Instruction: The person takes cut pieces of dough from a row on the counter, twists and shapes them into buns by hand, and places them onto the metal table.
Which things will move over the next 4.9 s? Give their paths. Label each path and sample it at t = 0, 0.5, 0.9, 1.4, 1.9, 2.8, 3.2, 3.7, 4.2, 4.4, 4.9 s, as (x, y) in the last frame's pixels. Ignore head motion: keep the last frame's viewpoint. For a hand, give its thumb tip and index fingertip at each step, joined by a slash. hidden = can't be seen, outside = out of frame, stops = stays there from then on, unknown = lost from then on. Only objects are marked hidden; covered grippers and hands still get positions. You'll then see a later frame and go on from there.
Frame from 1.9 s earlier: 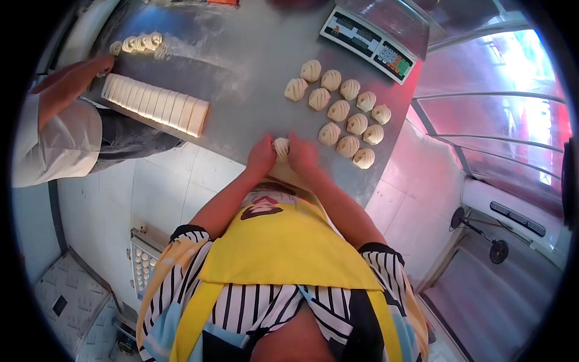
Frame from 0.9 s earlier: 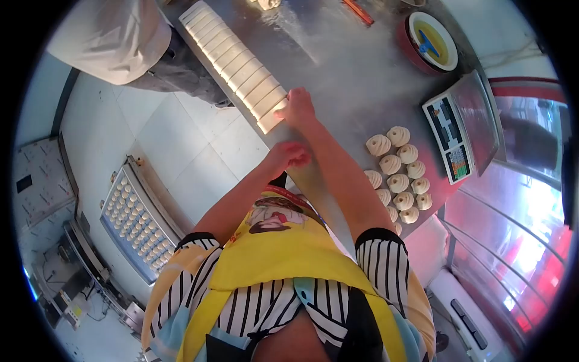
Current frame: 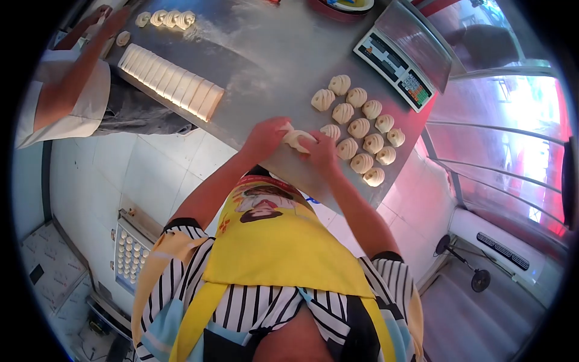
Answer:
pale dough piece: (297, 138) (303, 143) (303, 154) (294, 150) (297, 152) (311, 122) stops
pale dough piece: (210, 102) (210, 102) (210, 102) (210, 102) (210, 102) (210, 102) (210, 102) (229, 99) (278, 126) (296, 143) (307, 149)
left hand: (286, 132)/(289, 121) (296, 151)/(296, 144) (298, 150)/(297, 138) (288, 147)/(287, 141) (294, 150)/(288, 146) (305, 120)/(301, 115) (259, 133)/(260, 130) (224, 115)/(228, 97) (269, 117)/(279, 124) (286, 133)/(288, 124) (301, 156)/(304, 147)
right hand: (302, 144)/(303, 132) (305, 144)/(307, 131) (306, 138)/(301, 141) (297, 153)/(299, 152) (302, 154)/(305, 149) (325, 158)/(325, 156) (233, 102)/(244, 97) (232, 97)/(243, 85) (292, 127)/(294, 115) (301, 140)/(301, 135) (307, 144)/(309, 137)

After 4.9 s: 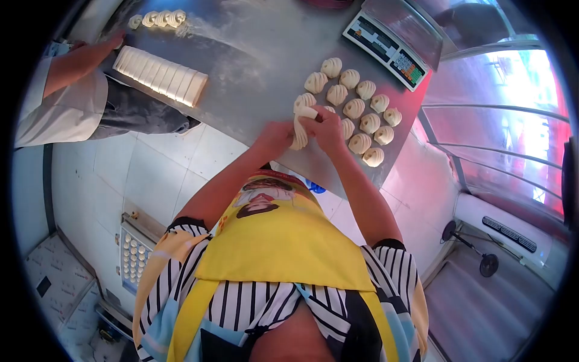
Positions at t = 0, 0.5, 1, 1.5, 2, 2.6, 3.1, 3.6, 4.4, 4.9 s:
pale dough piece: (301, 128) (299, 145) (298, 137) (297, 140) (296, 139) (283, 96) hidden hidden (285, 95) (285, 95)
pale dough piece: (194, 90) (194, 90) (194, 90) (194, 90) (194, 90) (194, 90) (194, 90) (233, 88) (296, 147) (307, 156)
left hand: (296, 135)/(299, 126) (295, 141)/(295, 131) (294, 136)/(295, 131) (293, 137)/(291, 131) (293, 136)/(288, 135) (277, 93)/(273, 91) (233, 111)/(237, 107) (214, 89)/(224, 85) (290, 139)/(293, 131) (302, 152)/(305, 142)
right hand: (300, 121)/(302, 115) (304, 126)/(302, 132) (311, 130)/(301, 136) (303, 142)/(304, 139) (308, 143)/(310, 137) (303, 148)/(305, 145) (200, 80)/(210, 71) (236, 87)/(247, 77) (299, 167)/(300, 153) (313, 142)/(304, 143)

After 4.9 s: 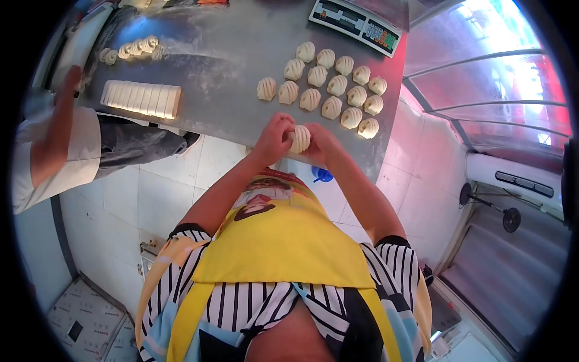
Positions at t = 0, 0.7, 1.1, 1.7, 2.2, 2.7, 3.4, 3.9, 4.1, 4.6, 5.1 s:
pale dough piece: (299, 138) (296, 134) (296, 134) (296, 135) (357, 150) stops
pale dough piece: (171, 102) (171, 102) (171, 102) (171, 102) (171, 102) (171, 102) (183, 95) (258, 113) (266, 117) (285, 135) (300, 142)
left hand: (293, 135)/(294, 125) (290, 130)/(288, 125) (292, 132)/(289, 130) (289, 133)/(284, 130) (353, 146)/(349, 141) (272, 129)/(272, 126) (181, 106)/(181, 96) (247, 106)/(254, 106) (253, 110)/(262, 114) (277, 127)/(278, 118) (292, 147)/(297, 142)
right hand: (303, 124)/(295, 128) (302, 137)/(305, 131) (304, 134)/(306, 130) (306, 135)/(308, 129) (362, 153)/(365, 151) (273, 104)/(273, 102) (182, 86)/(188, 78) (263, 112)/(269, 109) (268, 119)/(275, 110) (287, 143)/(285, 131) (302, 127)/(299, 125)

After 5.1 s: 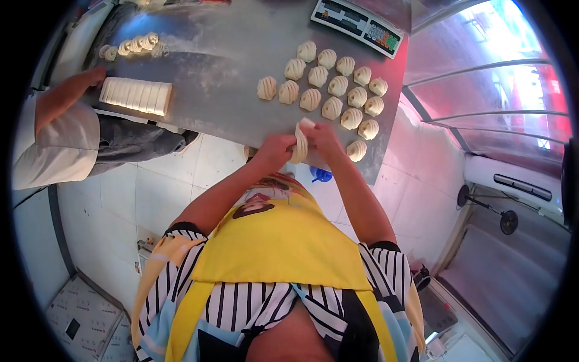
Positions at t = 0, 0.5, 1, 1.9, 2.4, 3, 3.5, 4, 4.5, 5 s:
pale dough piece: (300, 142) (299, 139) (298, 140) (297, 140) (319, 141) (340, 140) stops
pale dough piece: (162, 99) (162, 99) (162, 99) (162, 99) (162, 99) (162, 99) (160, 102) (230, 102) (276, 135) (296, 137)
left hand: (292, 148)/(297, 143) (294, 135)/(295, 128) (293, 137)/(290, 130) (290, 134)/(285, 131) (315, 137)/(314, 136) (274, 133)/(272, 126) (198, 127)/(202, 124) (218, 102)/(226, 99) (266, 122)/(266, 113) (291, 143)/(296, 134)
right hand: (302, 127)/(300, 125) (304, 129)/(297, 137) (304, 145)/(305, 140) (306, 137)/(308, 132) (327, 148)/(332, 139) (271, 115)/(273, 107) (158, 99)/(163, 86) (235, 103)/(241, 95) (281, 135)/(278, 128) (298, 124)/(294, 123)

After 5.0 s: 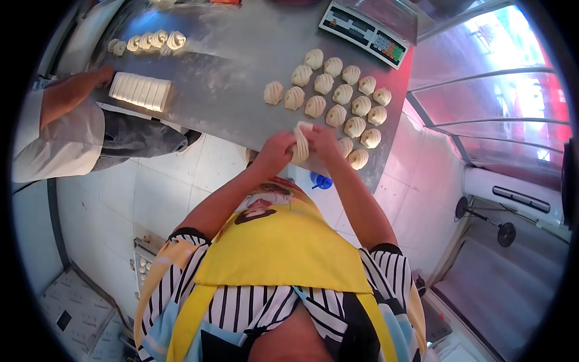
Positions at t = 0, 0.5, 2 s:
pale dough piece: (300, 142) (298, 143) (327, 138)
left hand: (295, 148)/(301, 139) (295, 142)/(294, 138) (322, 134)/(319, 128)
right hand: (303, 130)/(299, 129) (306, 132)/(299, 141) (354, 151)/(359, 144)

